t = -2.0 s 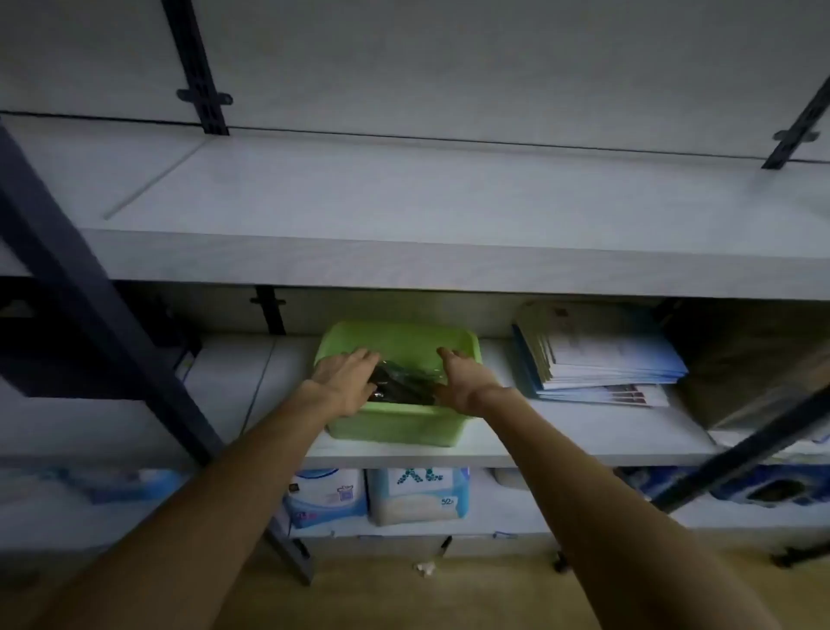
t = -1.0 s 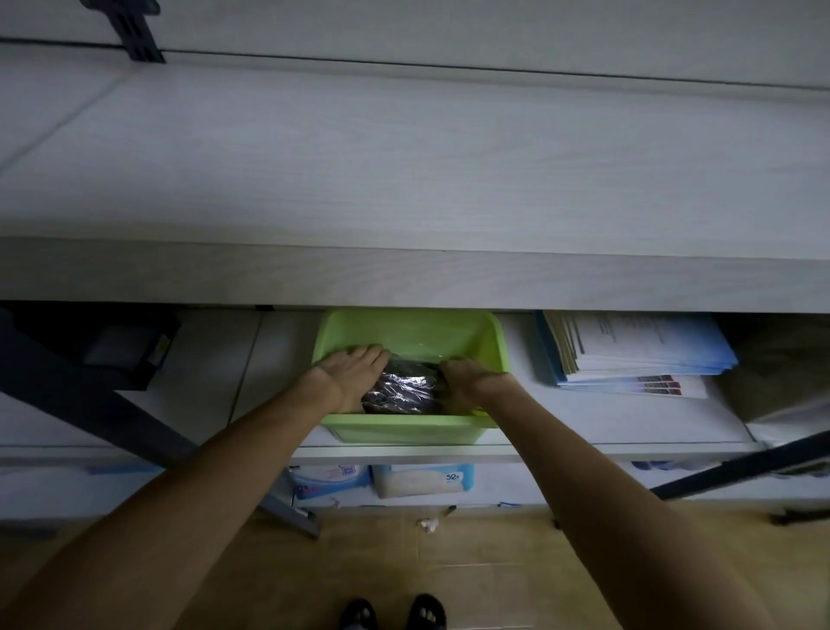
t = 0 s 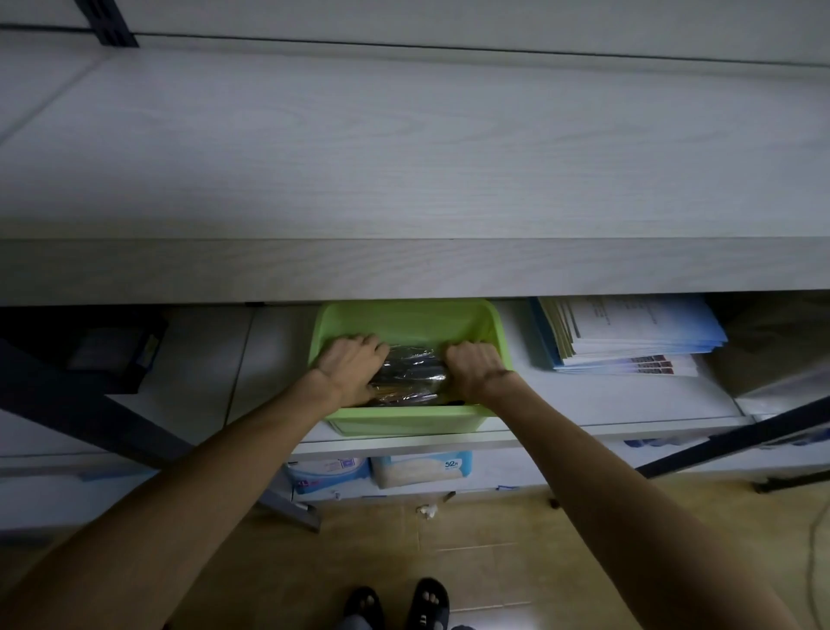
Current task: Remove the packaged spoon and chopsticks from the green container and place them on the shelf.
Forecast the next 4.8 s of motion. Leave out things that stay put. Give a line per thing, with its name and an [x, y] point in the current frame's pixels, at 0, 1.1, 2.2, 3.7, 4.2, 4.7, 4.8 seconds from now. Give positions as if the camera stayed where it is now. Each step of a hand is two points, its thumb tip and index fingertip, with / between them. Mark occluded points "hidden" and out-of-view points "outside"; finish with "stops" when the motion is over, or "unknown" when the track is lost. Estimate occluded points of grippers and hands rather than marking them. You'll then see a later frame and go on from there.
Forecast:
bunch of wrapped metal spoons: [407, 365] [403, 349] [398, 337] [391, 325] [405, 323] [594, 366] [694, 397]
bunch of wrapped wooden chopsticks: [415, 394] [438, 375] [432, 373] [460, 376] [494, 368] [736, 418] outside
left hand: [368, 381]/[375, 351] [365, 355]/[373, 344] [371, 343]/[367, 328] [379, 347]/[369, 347] [390, 348]/[380, 352] [548, 396]/[542, 417] [632, 423]/[617, 447]
right hand: [440, 374]/[452, 362] [449, 373]/[457, 362] [433, 374]/[458, 378] [514, 365]/[540, 375] [562, 353]/[584, 361] [810, 437]/[827, 466] outside

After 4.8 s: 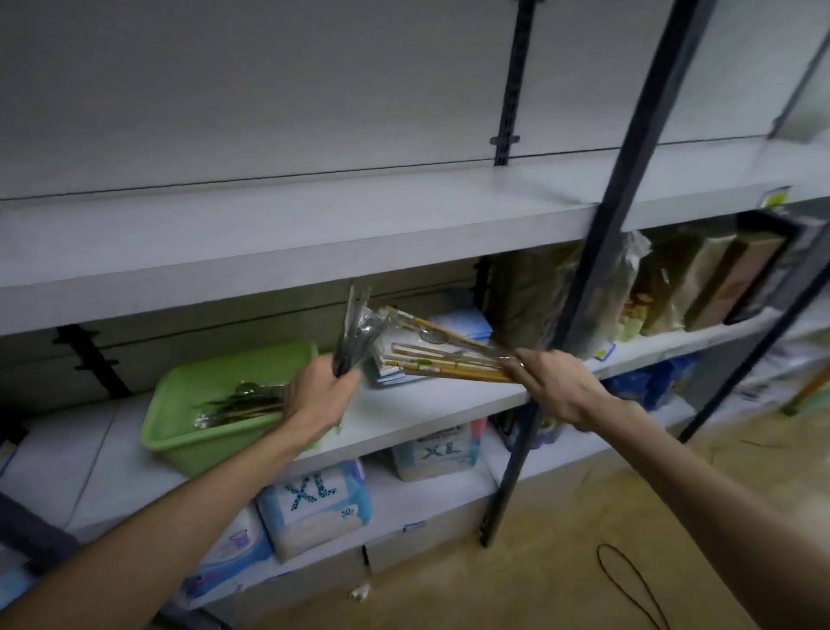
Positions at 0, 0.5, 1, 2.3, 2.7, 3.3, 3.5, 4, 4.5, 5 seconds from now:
bunch of wrapped metal spoons: [355, 338] [644, 319] [758, 167] [647, 158] [654, 162] [671, 155] [667, 157] [650, 169] [634, 175] [627, 183]
bunch of wrapped wooden chopsticks: [454, 355] [744, 338] outside [676, 162] [677, 161] [686, 161] [695, 160] [687, 164] [688, 164] [668, 166]
left hand: [356, 375]/[345, 391] [626, 356]/[600, 361] [725, 202]/[707, 210] [658, 155]/[630, 155] [672, 156]/[632, 145] [687, 161]/[671, 165] [706, 149]/[693, 137] [675, 158]/[682, 155] [674, 170]/[676, 170] [679, 155]/[682, 165]
right hand: [503, 361]/[518, 380] outside/[822, 402] outside [709, 151]/[708, 164] [709, 162]/[706, 162] [721, 163]/[720, 162] [724, 161]/[713, 153] [719, 164]/[707, 159] [709, 164]/[707, 165] [685, 167]/[690, 165]

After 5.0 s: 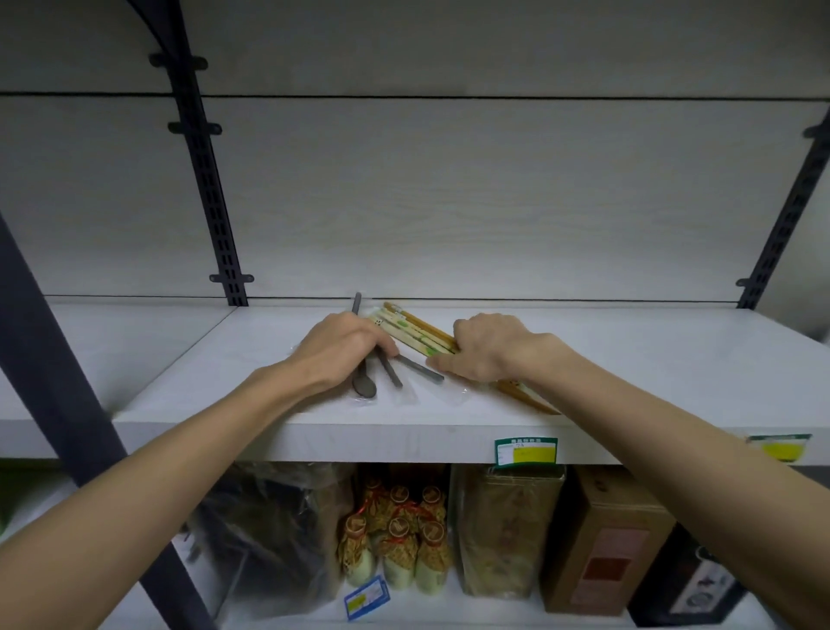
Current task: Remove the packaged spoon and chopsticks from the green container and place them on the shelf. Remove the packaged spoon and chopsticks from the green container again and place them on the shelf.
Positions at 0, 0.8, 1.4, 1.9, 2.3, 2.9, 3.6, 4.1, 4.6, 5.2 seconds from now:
bunch of wrapped metal spoons: [367, 357] [335, 349] [335, 349] [335, 349] [346, 346] [357, 351] [256, 402] hidden hidden hidden
bunch of wrapped wooden chopsticks: [434, 343] [607, 338] [706, 336] [714, 348] [714, 348] [714, 348] hidden hidden hidden hidden
left hand: [368, 340]/[401, 353] [591, 351]/[579, 335] [671, 343]/[652, 324] [440, 320]/[425, 303] [335, 344]/[329, 346] [354, 336]/[350, 342] outside outside outside outside
right hand: [428, 353]/[463, 348] [636, 354]/[650, 356] [743, 356]/[751, 349] [503, 341]/[500, 312] [371, 373]/[382, 344] [389, 339]/[391, 324] [45, 465]/[41, 420] outside outside outside

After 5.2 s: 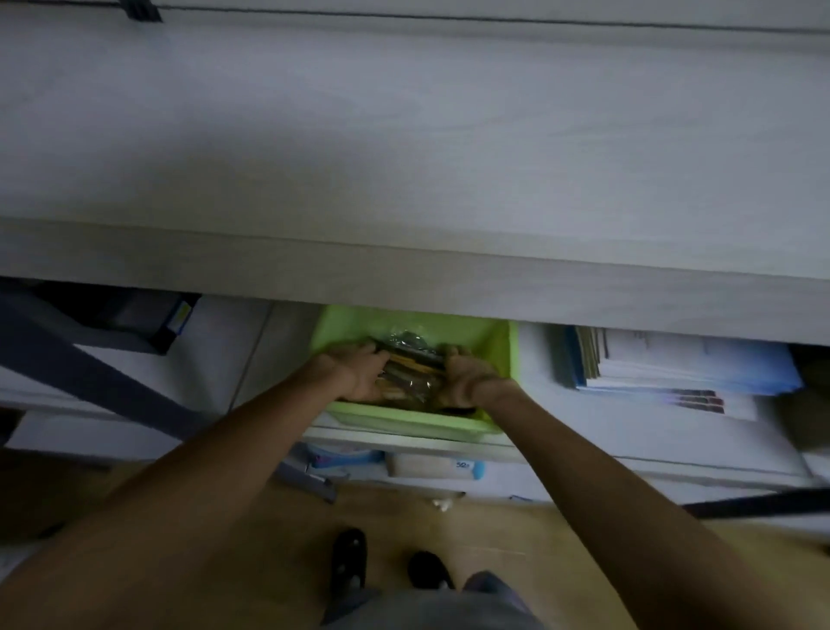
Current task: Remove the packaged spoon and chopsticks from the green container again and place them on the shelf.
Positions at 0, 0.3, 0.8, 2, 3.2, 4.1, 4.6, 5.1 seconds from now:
bundle of wrapped spoons and chopsticks: hidden hidden [398, 386] [402, 384] [400, 381] [404, 378] [390, 374] [381, 361]
bundle of wrapped spoons and pale chopsticks: [415, 349] [415, 349] [415, 349] [423, 354] [418, 359] [428, 348] [439, 350] [489, 361]
left hand: [395, 399]/[386, 362] [388, 391]/[387, 360] [377, 385]/[390, 353] [378, 382]/[385, 366] [374, 379]/[371, 381] [380, 373]/[383, 359] [366, 359]/[365, 354] [353, 360]/[344, 351]
right hand: [427, 402]/[446, 351] [428, 403]/[442, 376] [436, 394]/[457, 378] [440, 384]/[455, 370] [443, 387]/[453, 370] [453, 354]/[461, 344] [462, 361]/[478, 351] [506, 374]/[522, 373]

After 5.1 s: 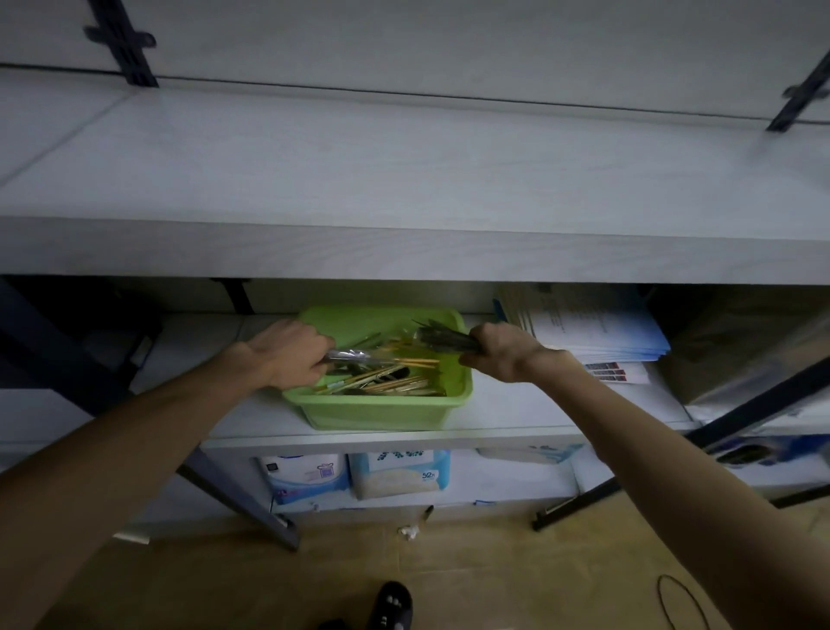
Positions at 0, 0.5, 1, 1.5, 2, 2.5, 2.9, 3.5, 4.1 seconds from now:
bundle of wrapped spoons and chopsticks: [357, 357] [349, 375] [379, 421] outside outside outside outside outside outside
bundle of wrapped spoons and pale chopsticks: [447, 339] [475, 364] [521, 405] outside outside outside outside outside outside
left hand: [331, 359]/[321, 354] [315, 385]/[300, 386] [344, 449]/[327, 454] [771, 482]/[731, 498] outside outside outside outside outside
right hand: [460, 356]/[473, 355] [480, 388]/[498, 389] [520, 444]/[535, 458] outside outside outside outside outside outside

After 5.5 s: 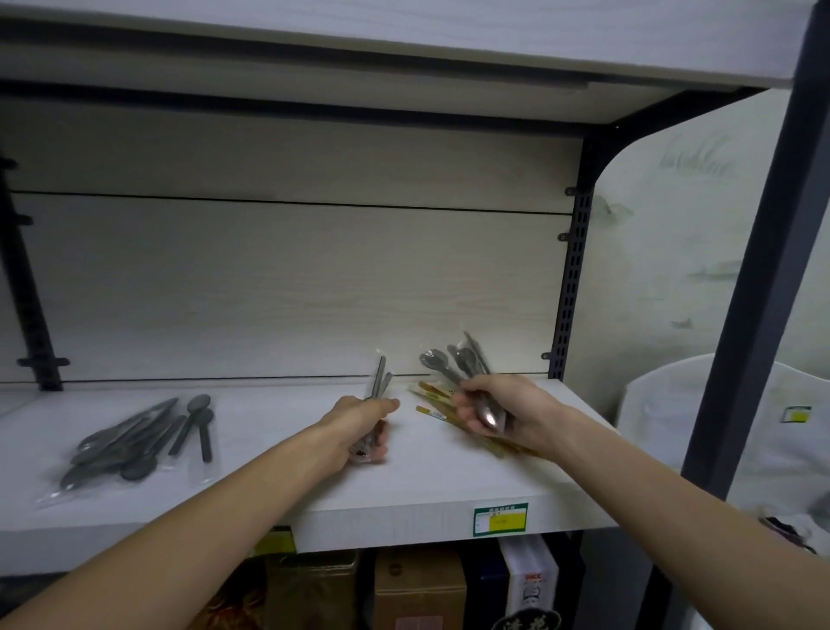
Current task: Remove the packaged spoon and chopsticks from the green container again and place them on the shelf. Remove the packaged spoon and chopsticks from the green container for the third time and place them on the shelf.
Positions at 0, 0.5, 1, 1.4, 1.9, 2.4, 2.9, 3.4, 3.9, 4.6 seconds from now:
bundle of wrapped spoons and chopsticks: [373, 404] [263, 407] [191, 423] [186, 426] hidden hidden hidden hidden hidden hidden
bundle of wrapped spoons and pale chopsticks: [471, 383] [349, 404] [272, 420] [236, 429] [232, 426] [197, 432] [120, 458] hidden hidden hidden
left hand: [397, 404]/[386, 418] [267, 426]/[263, 418] [189, 432]/[194, 416] [200, 441]/[182, 411] [216, 443]/[204, 412] [156, 426]/[144, 390] outside outside outside outside
right hand: [462, 390]/[458, 395] [340, 414]/[334, 415] [271, 424]/[270, 426] [228, 417]/[237, 427] [243, 432]/[248, 428] [215, 424]/[226, 399] outside outside outside outside

